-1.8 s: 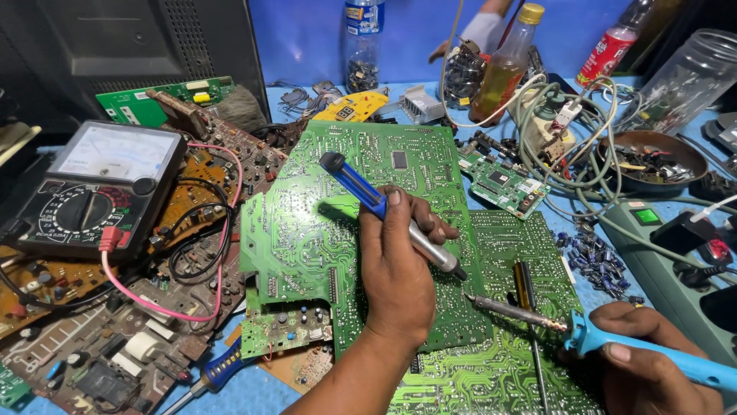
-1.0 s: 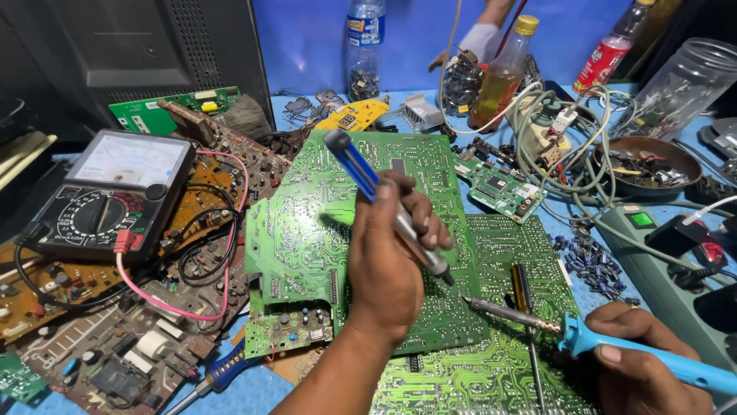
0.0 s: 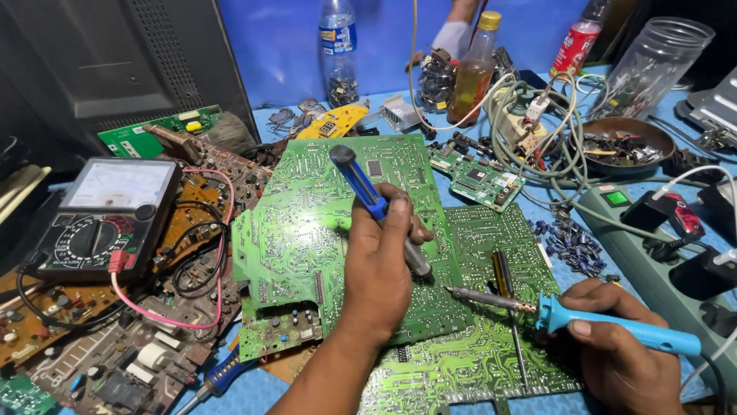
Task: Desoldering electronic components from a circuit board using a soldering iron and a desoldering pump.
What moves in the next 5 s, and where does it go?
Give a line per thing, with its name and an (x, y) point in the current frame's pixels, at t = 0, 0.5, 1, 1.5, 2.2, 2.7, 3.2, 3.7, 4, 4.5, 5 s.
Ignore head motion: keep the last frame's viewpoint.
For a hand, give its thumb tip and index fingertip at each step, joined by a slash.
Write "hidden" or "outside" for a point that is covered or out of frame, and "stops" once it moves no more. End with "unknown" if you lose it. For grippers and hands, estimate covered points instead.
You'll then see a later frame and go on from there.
blue and silver desoldering pump: (383, 216) (337, 228) (350, 224) (392, 221) (447, 236) (393, 218) (370, 223) (369, 224) (371, 223) (372, 224) (360, 213)
left hand: (401, 206)/(404, 192) (263, 190)/(341, 246) (329, 195)/(357, 195) (411, 213)/(407, 192) (481, 240)/(472, 223) (406, 205)/(410, 195) (358, 202)/(368, 199) (356, 202)/(367, 200) (358, 203)/(369, 200) (359, 202)/(369, 203) (344, 184)/(366, 177)

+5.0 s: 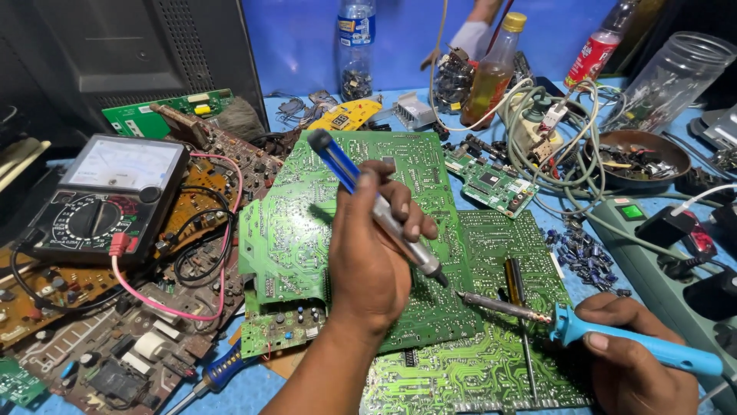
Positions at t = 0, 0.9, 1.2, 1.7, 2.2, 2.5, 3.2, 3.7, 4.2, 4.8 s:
blue and silver desoldering pump: (379, 209) (338, 216) (354, 210) (356, 217) (404, 230) (394, 237) (390, 212) (415, 219) (416, 221) (434, 227)
left hand: (365, 177)/(387, 172) (303, 164)/(347, 202) (341, 176)/(355, 171) (334, 174)/(354, 173) (416, 200)/(428, 183) (421, 206)/(425, 190) (402, 198)/(402, 175) (435, 213)/(432, 190) (436, 214)/(435, 190) (460, 228)/(457, 200)

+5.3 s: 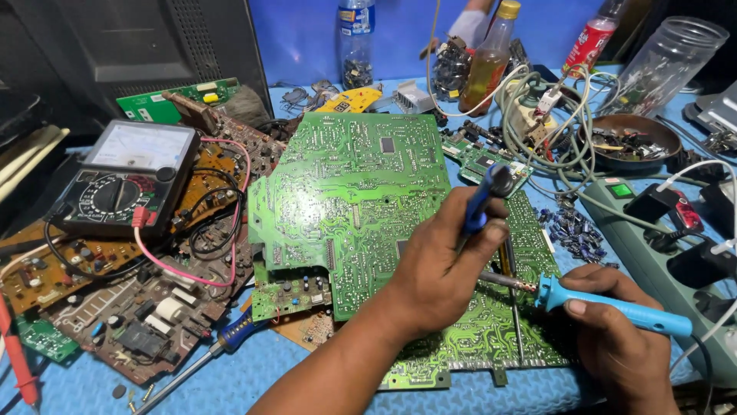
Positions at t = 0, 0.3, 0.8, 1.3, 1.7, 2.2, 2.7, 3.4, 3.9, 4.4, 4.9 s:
blue and silver desoldering pump: (474, 221) (382, 197) (380, 199) stops
light blue soldering iron: (562, 296) (570, 291) (566, 292) (566, 293) (567, 293) (567, 294) (567, 292) (566, 290) (567, 290) (563, 294) (579, 292)
left hand: (491, 229)/(492, 213) (384, 179)/(387, 163) (374, 180)/(379, 167) (375, 181)/(379, 168) (373, 181)/(379, 166) stops
right hand: (574, 306)/(571, 293) (586, 301)/(580, 286) (583, 299)/(573, 285) (581, 298)/(571, 284) (589, 301)/(574, 283) (585, 298)/(575, 288) (581, 296)/(573, 282) (581, 293)/(571, 280) (585, 296)/(571, 281) (578, 298)/(574, 285) (586, 294)/(597, 284)

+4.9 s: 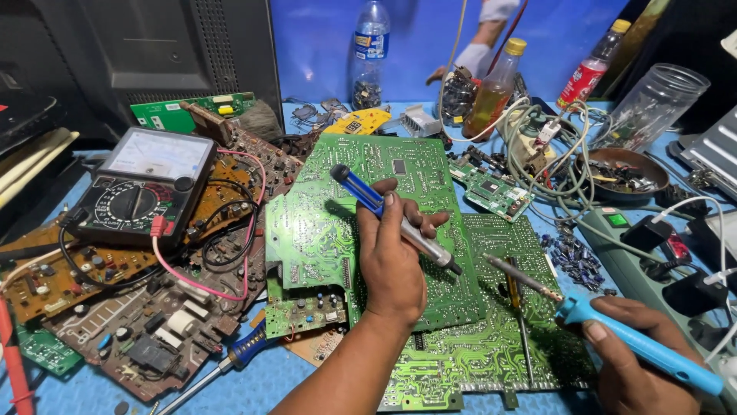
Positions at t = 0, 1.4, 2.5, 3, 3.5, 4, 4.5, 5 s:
blue and silver desoldering pump: (396, 220) (405, 218) (403, 218) (402, 218) (403, 218) (412, 213) (393, 222) (412, 213)
light blue soldering iron: (586, 316) (581, 329) (568, 335) (570, 327) stops
left hand: (391, 200)/(396, 186) (397, 199)/(405, 185) (396, 199)/(403, 185) (396, 200)/(404, 187) (398, 199)/(404, 185) (380, 181)/(427, 194) (371, 181)/(398, 194) (421, 201)/(418, 179)
right hand: (593, 318)/(603, 308) (586, 336)/(588, 320) (575, 341)/(580, 330) (581, 330)/(579, 319) stops

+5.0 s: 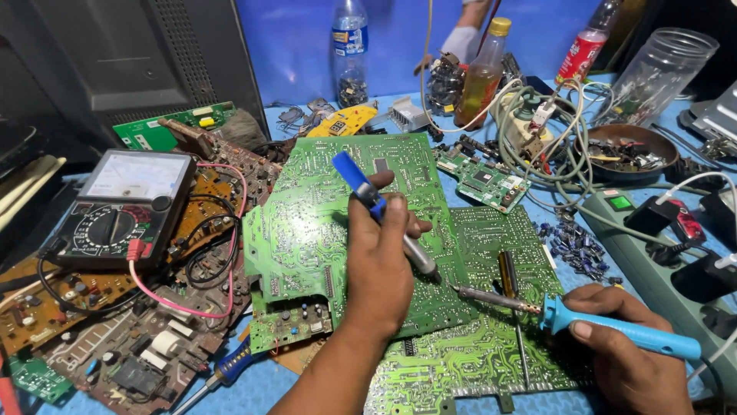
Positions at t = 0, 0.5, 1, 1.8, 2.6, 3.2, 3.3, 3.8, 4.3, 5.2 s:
blue and silver desoldering pump: (387, 217) (400, 219) (429, 229) (378, 226) (377, 227) (379, 226) (379, 226) (347, 229) (348, 229) (402, 217)
left hand: (394, 203)/(392, 180) (415, 211)/(409, 188) (456, 230)/(449, 205) (368, 207)/(369, 191) (368, 207)/(369, 191) (372, 207)/(373, 191) (372, 207)/(373, 190) (273, 178)/(349, 239) (323, 201)/(338, 192) (420, 209)/(411, 178)

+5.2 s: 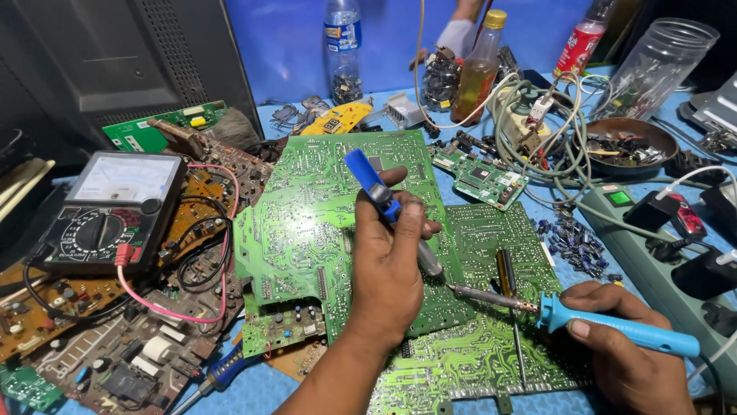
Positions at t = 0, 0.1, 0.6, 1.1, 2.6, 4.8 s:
blue and silver desoldering pump: (395, 216) (397, 216) (408, 217) (435, 226) (372, 212) (358, 214)
left hand: (413, 207)/(404, 176) (417, 209)/(408, 176) (431, 214)/(421, 178) (463, 230)/(455, 191) (377, 195)/(383, 183) (353, 202)/(366, 186)

